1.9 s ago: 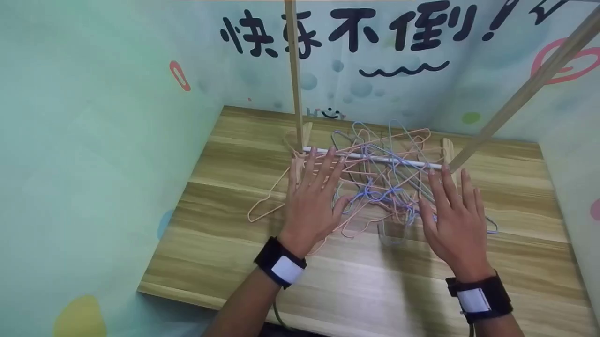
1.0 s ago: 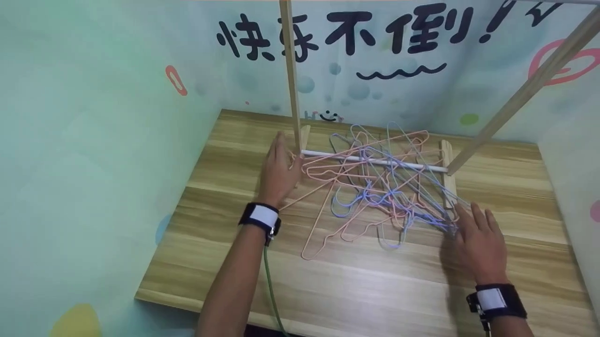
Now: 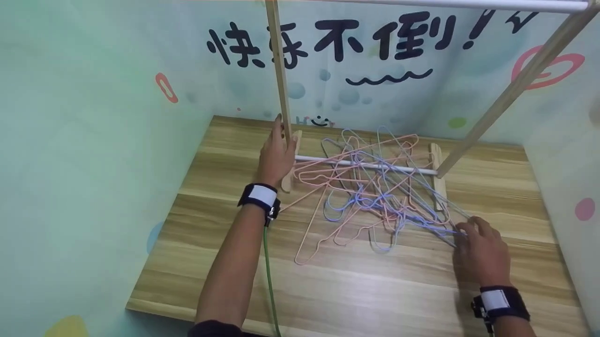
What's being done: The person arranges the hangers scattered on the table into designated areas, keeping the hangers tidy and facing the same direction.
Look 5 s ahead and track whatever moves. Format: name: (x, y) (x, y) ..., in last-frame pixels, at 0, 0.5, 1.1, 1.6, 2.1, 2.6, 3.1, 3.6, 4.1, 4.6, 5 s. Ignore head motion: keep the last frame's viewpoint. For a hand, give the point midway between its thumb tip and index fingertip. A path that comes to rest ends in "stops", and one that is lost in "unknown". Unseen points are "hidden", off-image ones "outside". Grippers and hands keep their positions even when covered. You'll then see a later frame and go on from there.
blue wire hanger: (406, 187) (406, 185) (413, 185) (425, 185) (435, 180) (452, 166) (470, 140) (504, 103) (525, 79) (528, 77) (519, 82)
left hand: (286, 119) (285, 119) (290, 139) (290, 147) (293, 150) stops
right hand: (459, 226) (460, 229) (467, 222) (463, 225) (468, 223) (492, 215) (527, 200) (565, 168) (586, 144) (589, 137) (579, 140)

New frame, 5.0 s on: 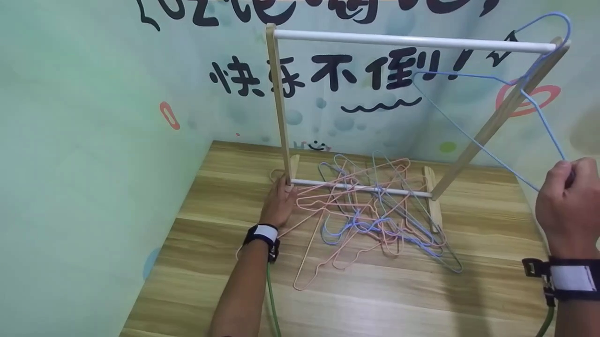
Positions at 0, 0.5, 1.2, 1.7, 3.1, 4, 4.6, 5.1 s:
blue wire hanger: (502, 112) (489, 120) (481, 124) stops
right hand: (561, 166) (551, 172) (543, 170) (543, 167) (430, 235) (433, 246) stops

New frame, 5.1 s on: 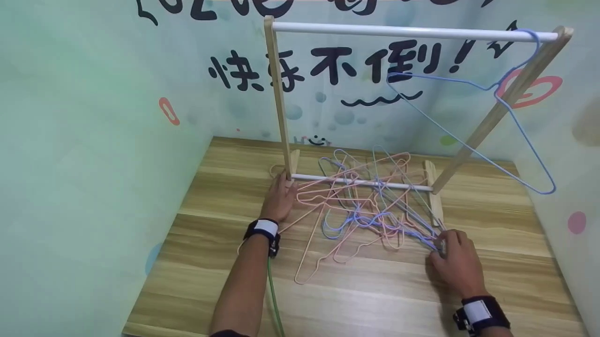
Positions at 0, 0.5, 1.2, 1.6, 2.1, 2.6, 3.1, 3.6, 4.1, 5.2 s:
blue wire hanger: (399, 205) (400, 205) (401, 204) (404, 203) (408, 202) (416, 200) (428, 202) (432, 199) (436, 194) (429, 194)
left hand: (289, 169) (290, 170) (288, 169) (289, 169) (288, 174) (289, 177) (291, 178) (295, 183) stops
right hand: (436, 241) (435, 241) (435, 240) (437, 240) (436, 241) (446, 242) (469, 236) (475, 232) (481, 226) (463, 227)

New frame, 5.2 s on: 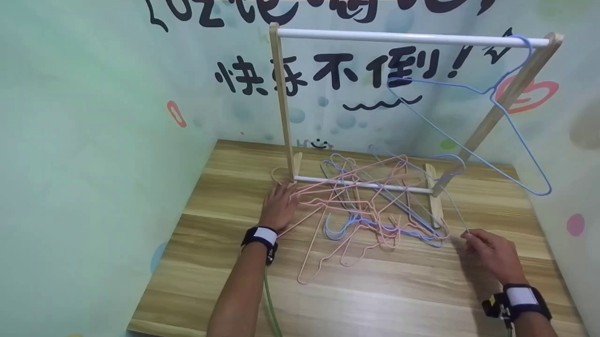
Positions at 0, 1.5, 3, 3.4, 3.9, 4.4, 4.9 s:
blue wire hanger: (428, 196) (429, 180) (440, 125) (471, 99) (464, 106) (461, 116) (455, 119)
left hand: (297, 183) (295, 183) (293, 196) stops
right hand: (462, 228) (468, 209) (511, 163) (539, 141) (531, 145) (526, 151) (526, 151)

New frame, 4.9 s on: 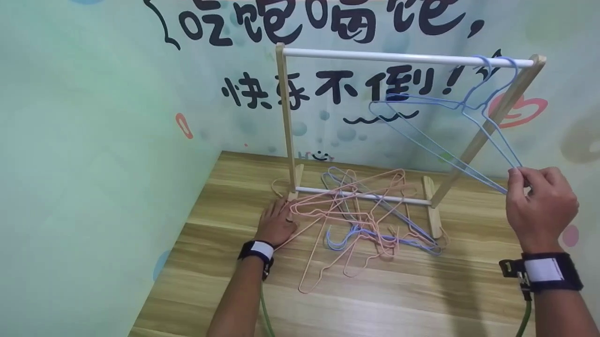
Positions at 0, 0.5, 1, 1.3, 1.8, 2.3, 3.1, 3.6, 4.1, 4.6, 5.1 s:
right hand: (518, 163) (517, 161) (517, 163) (518, 164) (478, 191) (424, 228) (424, 235) (422, 236) (421, 241) (422, 241) (415, 245)

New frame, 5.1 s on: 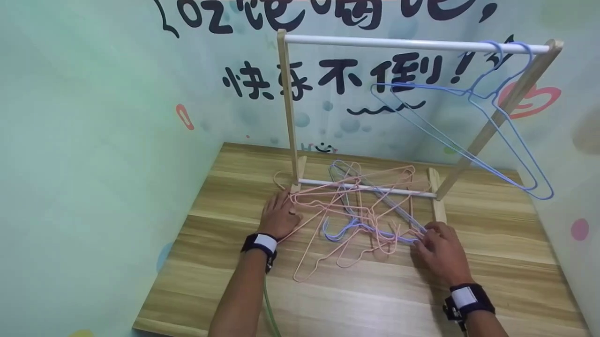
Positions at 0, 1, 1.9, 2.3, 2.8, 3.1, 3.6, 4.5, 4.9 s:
blue wire hanger: (372, 209) (371, 213) (372, 212) (375, 210) (380, 207) (383, 207) (387, 206) (390, 205) (386, 208)
left hand: (297, 199) (297, 198) (298, 198) (298, 197) (298, 197) (298, 197) (293, 198) (291, 178) (295, 154)
right hand: (419, 238) (413, 235) (420, 235) (423, 241) (426, 240) (432, 240) (439, 241) stops

